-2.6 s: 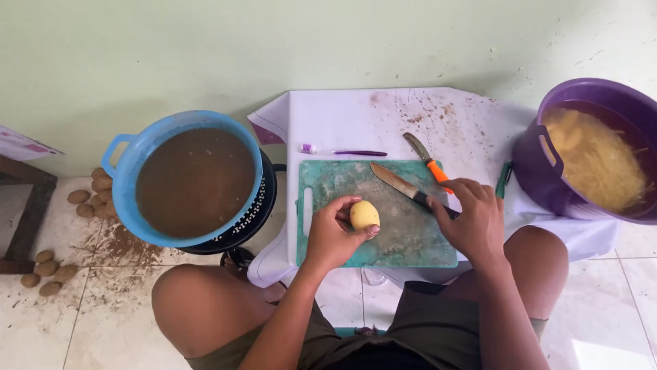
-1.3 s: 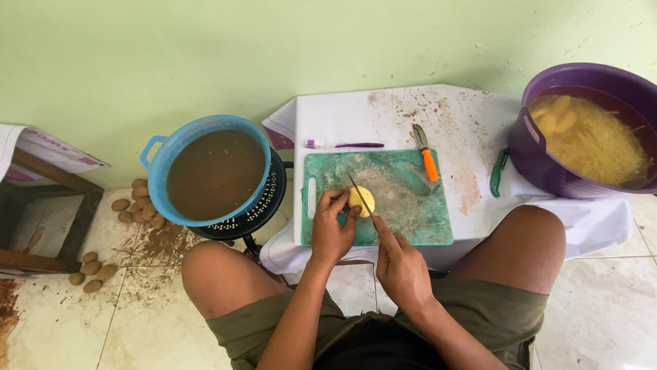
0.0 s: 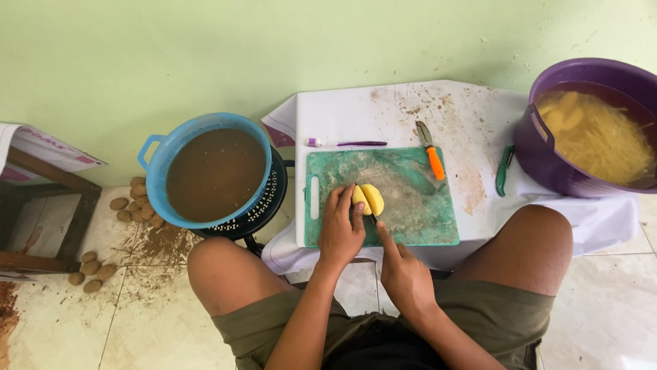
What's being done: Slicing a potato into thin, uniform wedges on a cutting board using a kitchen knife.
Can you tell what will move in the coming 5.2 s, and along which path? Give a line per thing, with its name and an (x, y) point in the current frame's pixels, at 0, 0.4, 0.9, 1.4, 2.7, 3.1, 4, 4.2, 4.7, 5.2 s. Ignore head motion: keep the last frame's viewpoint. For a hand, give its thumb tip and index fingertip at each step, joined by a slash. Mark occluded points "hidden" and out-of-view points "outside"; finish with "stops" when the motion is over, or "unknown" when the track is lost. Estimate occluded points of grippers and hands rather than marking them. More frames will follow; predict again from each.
black-handled kitchen knife: (374, 218) (402, 218) (385, 209) (382, 207) (447, 230) (416, 243) (400, 217) (390, 216) (383, 216) (384, 214)
peeled potato: (364, 199) (367, 197) (373, 199) (375, 199) hidden (406, 182) stops
peeled potato piece: (374, 198) (374, 198) (374, 198) (374, 198) (395, 187) (349, 172) (367, 204) stops
left hand: (359, 203)/(353, 183) (376, 204)/(362, 182) (369, 200)/(364, 187) (370, 199)/(367, 191) (406, 198)/(393, 168) (356, 178)/(351, 157) (377, 216)/(362, 205) (369, 214)/(363, 202) (364, 213)/(365, 206) (364, 210)/(366, 208)
right hand: (393, 257)/(381, 226) (416, 249)/(411, 222) (403, 243)/(393, 214) (404, 240)/(387, 215) (468, 261)/(460, 235) (437, 272)/(429, 246) (415, 245)/(409, 219) (407, 245)/(398, 219) (403, 247)/(392, 221) (401, 246)/(393, 221)

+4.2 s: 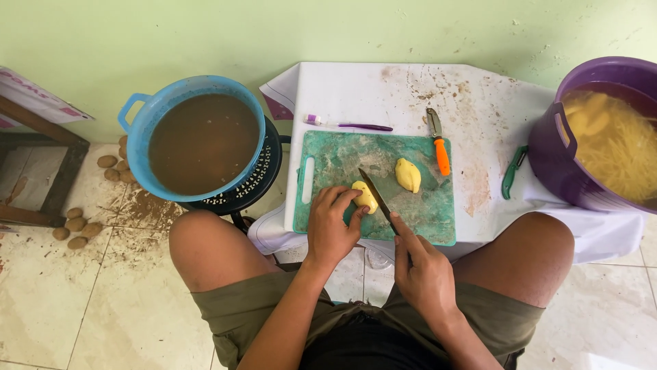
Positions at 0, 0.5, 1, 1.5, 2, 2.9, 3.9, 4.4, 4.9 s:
black-handled kitchen knife: (386, 211) (378, 209) (380, 208) (379, 207) (375, 211) (388, 203) (375, 210) stops
peeled potato piece: (363, 196) (364, 193) (362, 189) (363, 188) (362, 188) (361, 191) (371, 181) stops
left hand: (364, 206)/(359, 192) (359, 203)/(360, 197) (359, 201)/(361, 199) (355, 202)/(361, 198) (356, 202)/(360, 201) (359, 203)/(362, 195) (352, 203)/(363, 192) stops
right hand: (400, 243)/(394, 215) (395, 244)/(387, 216) (393, 243)/(389, 216) (397, 243)/(389, 214) (391, 244)/(384, 217) (402, 237)/(399, 211) (396, 247)/(383, 217) (394, 250)/(379, 217) (393, 251)/(379, 220)

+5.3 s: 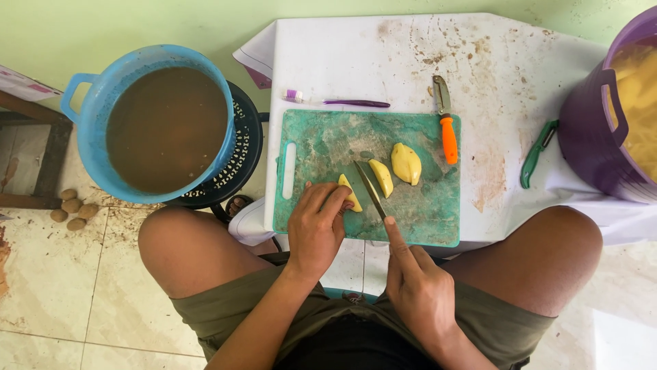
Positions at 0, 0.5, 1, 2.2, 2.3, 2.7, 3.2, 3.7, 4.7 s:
black-handled kitchen knife: (381, 210) (367, 208) (363, 213) (364, 211) (366, 215) (371, 224) (368, 202) (389, 220) (371, 206)
left hand: (336, 202)/(349, 194) (333, 206)/(347, 195) (337, 202)/(348, 194) (338, 201)/(347, 195) (335, 203)/(348, 195) (333, 206)/(348, 194) (341, 203)/(348, 195) (356, 209)/(360, 193) (352, 206)/(351, 194)
right hand: (399, 251)/(391, 222) (388, 250)/(378, 220) (385, 257)/(370, 224) (388, 251)/(372, 221) (390, 256)/(373, 226) (394, 261)/(380, 233) (389, 240)/(377, 213) (412, 257)/(400, 231) (391, 247)/(376, 217)

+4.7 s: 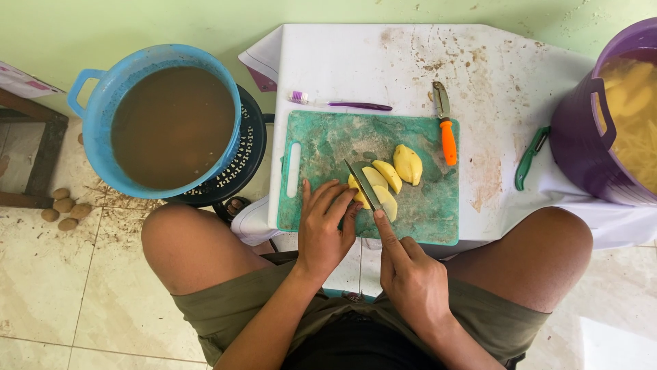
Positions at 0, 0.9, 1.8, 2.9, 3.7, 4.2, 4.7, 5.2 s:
right hand: (393, 244)/(380, 214) (390, 243)/(375, 213) (398, 253)/(389, 225) (394, 246)/(384, 217) stops

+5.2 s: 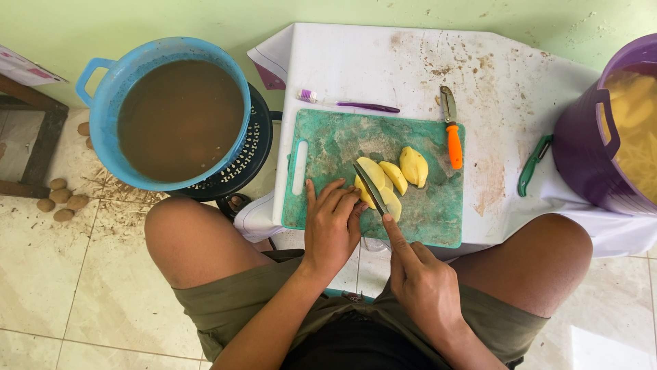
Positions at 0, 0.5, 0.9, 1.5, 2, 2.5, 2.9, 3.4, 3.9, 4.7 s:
black-handled kitchen knife: (381, 208) (378, 205) (377, 203) (388, 230) (407, 232) (389, 229) (370, 219) (369, 218) (363, 217) (357, 212)
peeled potato piece: (363, 191) (362, 191) (362, 191) (364, 191) (365, 195) (348, 190) (351, 199) stops
left hand: (363, 203)/(360, 197) (361, 203)/(360, 198) (360, 202)/(359, 194) (360, 203)/(362, 187) (353, 202)/(357, 199) (355, 195)/(349, 205) (350, 191)/(336, 221) (350, 195)/(352, 211) stops
right hand: (400, 249)/(389, 218) (397, 246)/(385, 217) (396, 244)/(382, 214) (410, 277)/(401, 245) (424, 271)/(419, 241) (399, 265)/(396, 229) (380, 261)/(376, 223) (382, 261)/(376, 223) (378, 265)/(370, 229) (371, 257)/(364, 222)

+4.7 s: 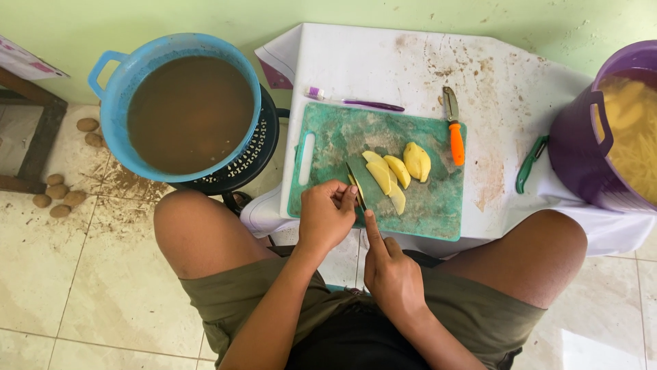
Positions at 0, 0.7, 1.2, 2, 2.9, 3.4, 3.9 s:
black-handled kitchen knife: (362, 206) (397, 208) (453, 191) (453, 194) (402, 202) (375, 210) (365, 207)
peeled potato piece: (355, 191) (356, 190) (361, 160) hidden (373, 136) stops
potato wedge: (397, 171) (397, 171) (397, 171) (405, 168) (349, 183) (354, 184) (355, 184)
left hand: (355, 188)/(354, 204) (363, 190)/(360, 198) (356, 161)/(358, 148) (391, 171)/(402, 159) (362, 193)/(346, 190) (353, 184)/(353, 189) (350, 184)/(350, 196)
right hand: (376, 250)/(370, 215) (407, 246)/(408, 215) (454, 220)/(463, 191) (454, 222)/(464, 194) (412, 234)/(413, 207) (384, 248)/(387, 211) (372, 260)/(372, 217)

